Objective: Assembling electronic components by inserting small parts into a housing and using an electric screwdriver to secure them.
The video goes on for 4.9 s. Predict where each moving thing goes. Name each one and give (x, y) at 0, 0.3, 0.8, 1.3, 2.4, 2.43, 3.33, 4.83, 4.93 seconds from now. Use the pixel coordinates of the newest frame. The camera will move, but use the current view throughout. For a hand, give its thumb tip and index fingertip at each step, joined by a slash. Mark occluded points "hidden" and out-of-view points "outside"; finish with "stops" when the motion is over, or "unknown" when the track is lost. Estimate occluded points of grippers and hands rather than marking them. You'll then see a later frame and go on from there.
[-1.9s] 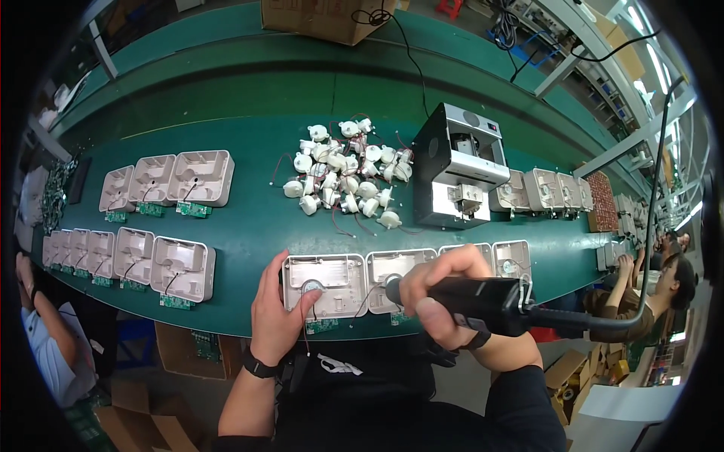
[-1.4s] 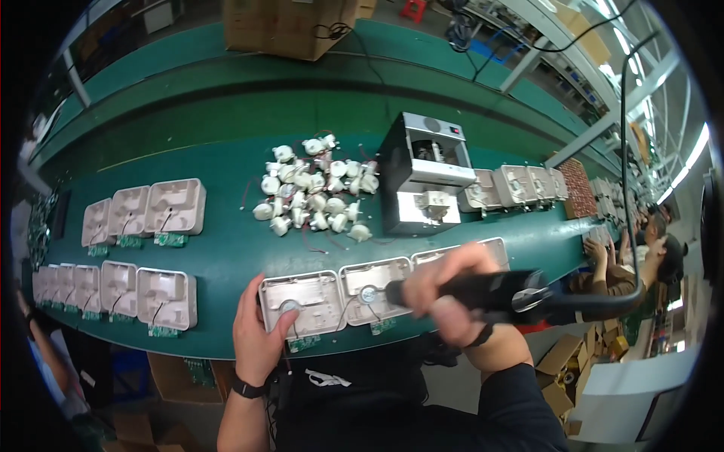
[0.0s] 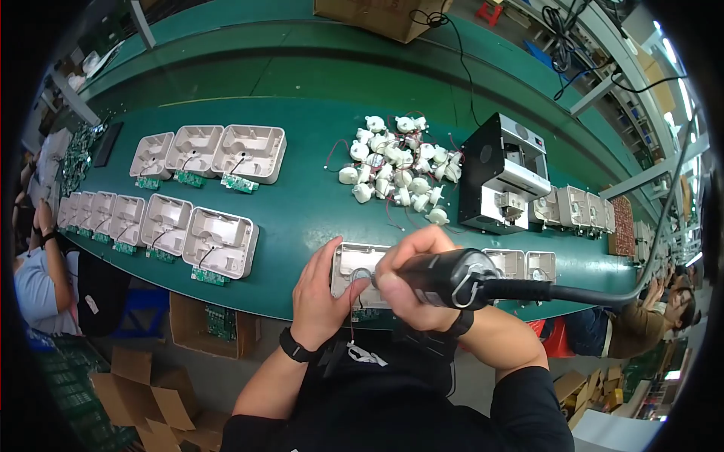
black electric screwdriver: (436, 278) (552, 264) (581, 199) (420, 267) (532, 255) (530, 259) (255, 275) hidden hidden
white plastic housing: (360, 275) (360, 275) (360, 275) (360, 275) (360, 275) (360, 275) (353, 265) (494, 269) (498, 270)
white plastic housing: (433, 278) (433, 278) (433, 278) (433, 278) (433, 278) (433, 278) (438, 264) (550, 266) (553, 267)
left hand: (364, 280)/(338, 239) (356, 282)/(334, 240) (355, 284)/(330, 241) (363, 284)/(338, 239) (338, 301)/(325, 249) (332, 306)/(319, 254) (304, 328)/(297, 295) unknown
right hand: (371, 278)/(394, 254) (515, 257)/(529, 236) (569, 177)/(570, 174) (353, 280)/(377, 243) (478, 260)/(497, 232) (467, 263)/(487, 238) (393, 277)/(405, 288) (527, 274)/(532, 283) (530, 276)/(536, 283)

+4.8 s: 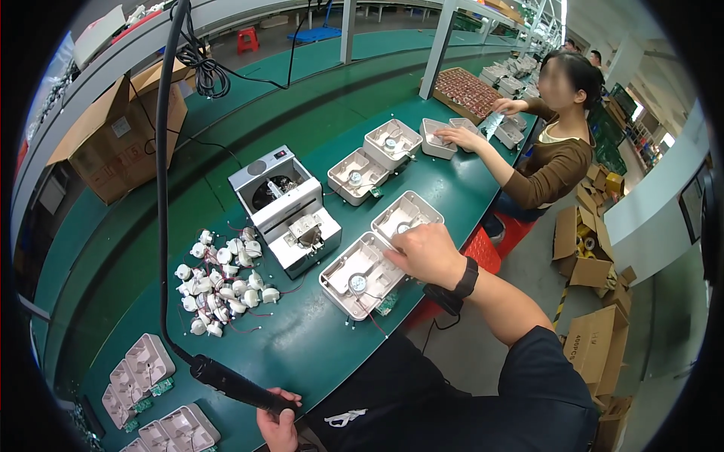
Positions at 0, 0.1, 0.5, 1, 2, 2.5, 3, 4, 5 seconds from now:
black electric screwdriver: hidden hidden (238, 383) (243, 382) (235, 374) (242, 383) (290, 388) (301, 377) (416, 202)
white plastic housing: (362, 276) (363, 275) (362, 275) (378, 264) (446, 170) (454, 161) stops
white plastic housing: (407, 220) (409, 220) (410, 225) (421, 213) (466, 145) (471, 139) stops
white plastic housing: (364, 287) (364, 287) (364, 287) (377, 274) (438, 186) (442, 179) stops
white plastic housing: (408, 231) (408, 231) (408, 231) (412, 226) (452, 158) (449, 150) stops
white plastic housing: (190, 429) (190, 429) (190, 429) (190, 429) (190, 429) (190, 429) (190, 429) (270, 360) (348, 281)
white plastic housing: (157, 440) (157, 440) (157, 440) (157, 440) (157, 440) (157, 440) (157, 440) (222, 397) (290, 321)
white plastic housing: outside outside outside outside outside outside outside (190, 428) (250, 367)
white plastic housing: outside outside outside outside outside outside outside (164, 450) (209, 405)
right hand: (390, 251)/(405, 250) (393, 252)/(406, 249) (316, 372)/(312, 336) (335, 336)/(338, 295) (418, 224)/(418, 198) (393, 244)/(389, 213) (295, 385)/(274, 350) (296, 366)/(295, 333) (391, 202)/(399, 188)

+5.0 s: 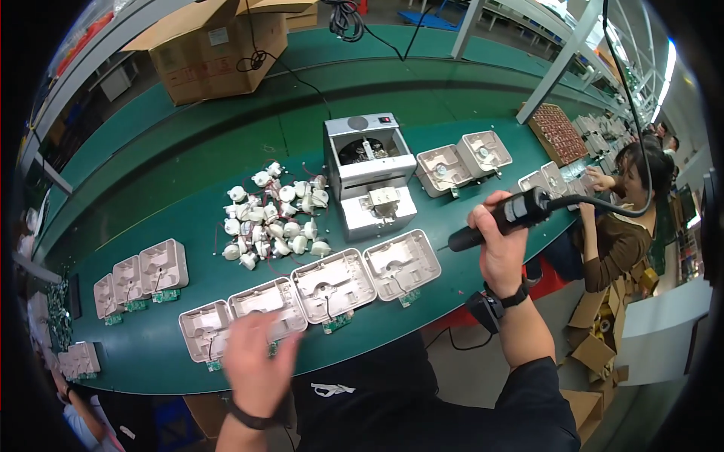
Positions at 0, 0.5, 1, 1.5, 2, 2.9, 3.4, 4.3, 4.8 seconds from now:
black electric screwdriver: (501, 219) (443, 176) (415, 170) (420, 187) stops
small white motor with wires: hidden hidden hidden hidden hidden (261, 189) (257, 151) (305, 256) (388, 307)
small white motor with wires: hidden hidden hidden hidden hidden hidden hidden (303, 286) (348, 344)
small white motor with wires: hidden hidden hidden hidden hidden hidden hidden (295, 311) (337, 366)
left hand: (294, 336)/(277, 317) (375, 308)/(366, 283) (380, 318)/(375, 290) (221, 254)/(217, 233) (244, 209)/(252, 190) (217, 197)/(227, 196) (201, 161)/(204, 168) (274, 260)/(305, 262) (337, 333)/(358, 328)
right hand: (475, 209)/(485, 199) (424, 177)/(436, 173) (401, 166)/(408, 163) (418, 181)/(427, 155) (341, 228)/(337, 199) (259, 206)/(262, 183) (243, 172)/(258, 164) (323, 286)/(300, 251) (387, 322)/(374, 286)

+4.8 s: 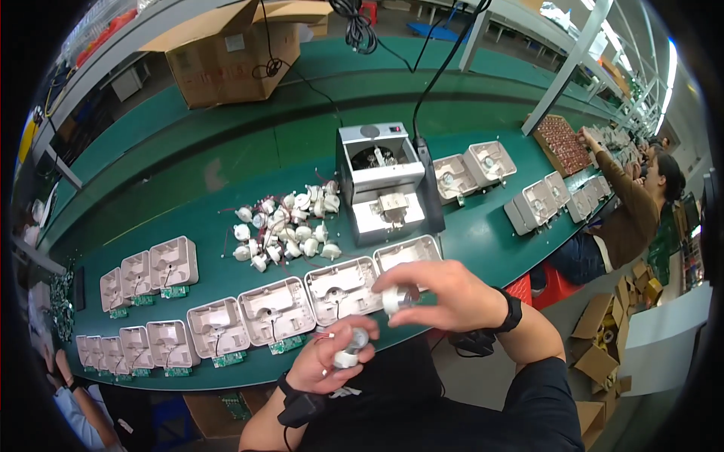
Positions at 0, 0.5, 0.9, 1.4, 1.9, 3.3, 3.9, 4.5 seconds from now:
small white motor with wires: (398, 299) (389, 337) (417, 303) (404, 273) stops
small white motor with wires: (356, 338) (374, 356) (387, 356) (370, 356) (360, 339) (335, 291) stops
small white motor with wires: (345, 358) (365, 367) (377, 373) (359, 379) (352, 362) (323, 365) (318, 362) (312, 364)
small white motor with wires: hidden hidden (366, 374) (352, 386) (344, 379) (316, 397) (310, 397) hidden
left hand: (346, 326)/(367, 323) (365, 324)/(396, 332) (380, 341)/(401, 349) (367, 365)/(380, 340) (359, 356)/(370, 318) (328, 368)/(340, 353) (325, 371)/(333, 341) (317, 370)/(317, 339)
right hand: (396, 316)/(385, 281) (393, 348)/(385, 325) (421, 317)/(423, 297) (407, 283)/(407, 269) (385, 335)/(372, 316) (345, 308)/(342, 291) (353, 299)/(349, 291) (319, 363)/(315, 354)

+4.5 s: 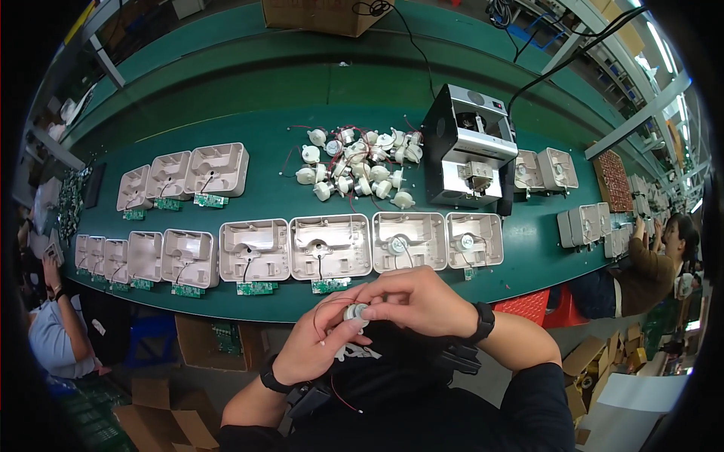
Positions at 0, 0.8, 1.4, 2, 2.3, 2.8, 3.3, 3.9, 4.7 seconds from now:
black electric screwdriver: (508, 172) (508, 172) (508, 172) (508, 172) (508, 172) (508, 172) (508, 172) (508, 172) (559, 193)
small white motor with wires: (358, 313) (319, 276) (317, 251) stops
small white motor with wires: hidden hidden hidden (280, 323) (288, 327) (305, 326) (235, 265) (246, 251) (265, 252)
left hand: (362, 322)/(368, 287) (324, 296)/(323, 269) (318, 263)/(313, 237) (257, 273)/(271, 260) (249, 287)/(269, 270) (320, 334)/(315, 307) (245, 273)/(238, 253) (237, 268)/(231, 238) (255, 271)/(251, 240)
right hand: (369, 313)/(365, 303) (353, 338)/(345, 326) (385, 321)/(386, 301) (307, 341)/(309, 314) (304, 334)/(305, 314) (318, 307)/(314, 295) (372, 324)/(374, 300) (516, 168)/(529, 156) (550, 180)/(553, 173)

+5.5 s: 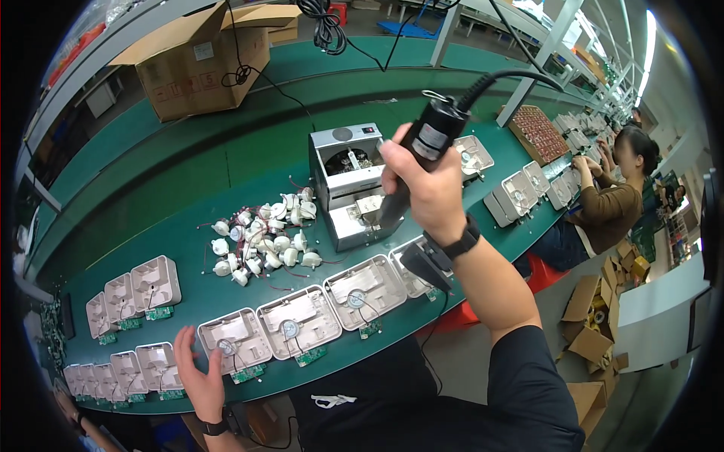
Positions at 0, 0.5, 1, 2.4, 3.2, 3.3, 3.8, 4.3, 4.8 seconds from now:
black electric screwdriver: (421, 158) (493, 239) (478, 227) (420, 158) (462, 227) (461, 224) (450, 170) (466, 233) (441, 244)
right hand: (390, 149)/(398, 153) (468, 227)/(480, 214) (448, 223)/(461, 212) (393, 152)/(399, 147) (435, 220)/(444, 210) (433, 220)/(442, 210) (416, 157)/(422, 150) (431, 225)/(440, 212) (406, 241)/(416, 230)

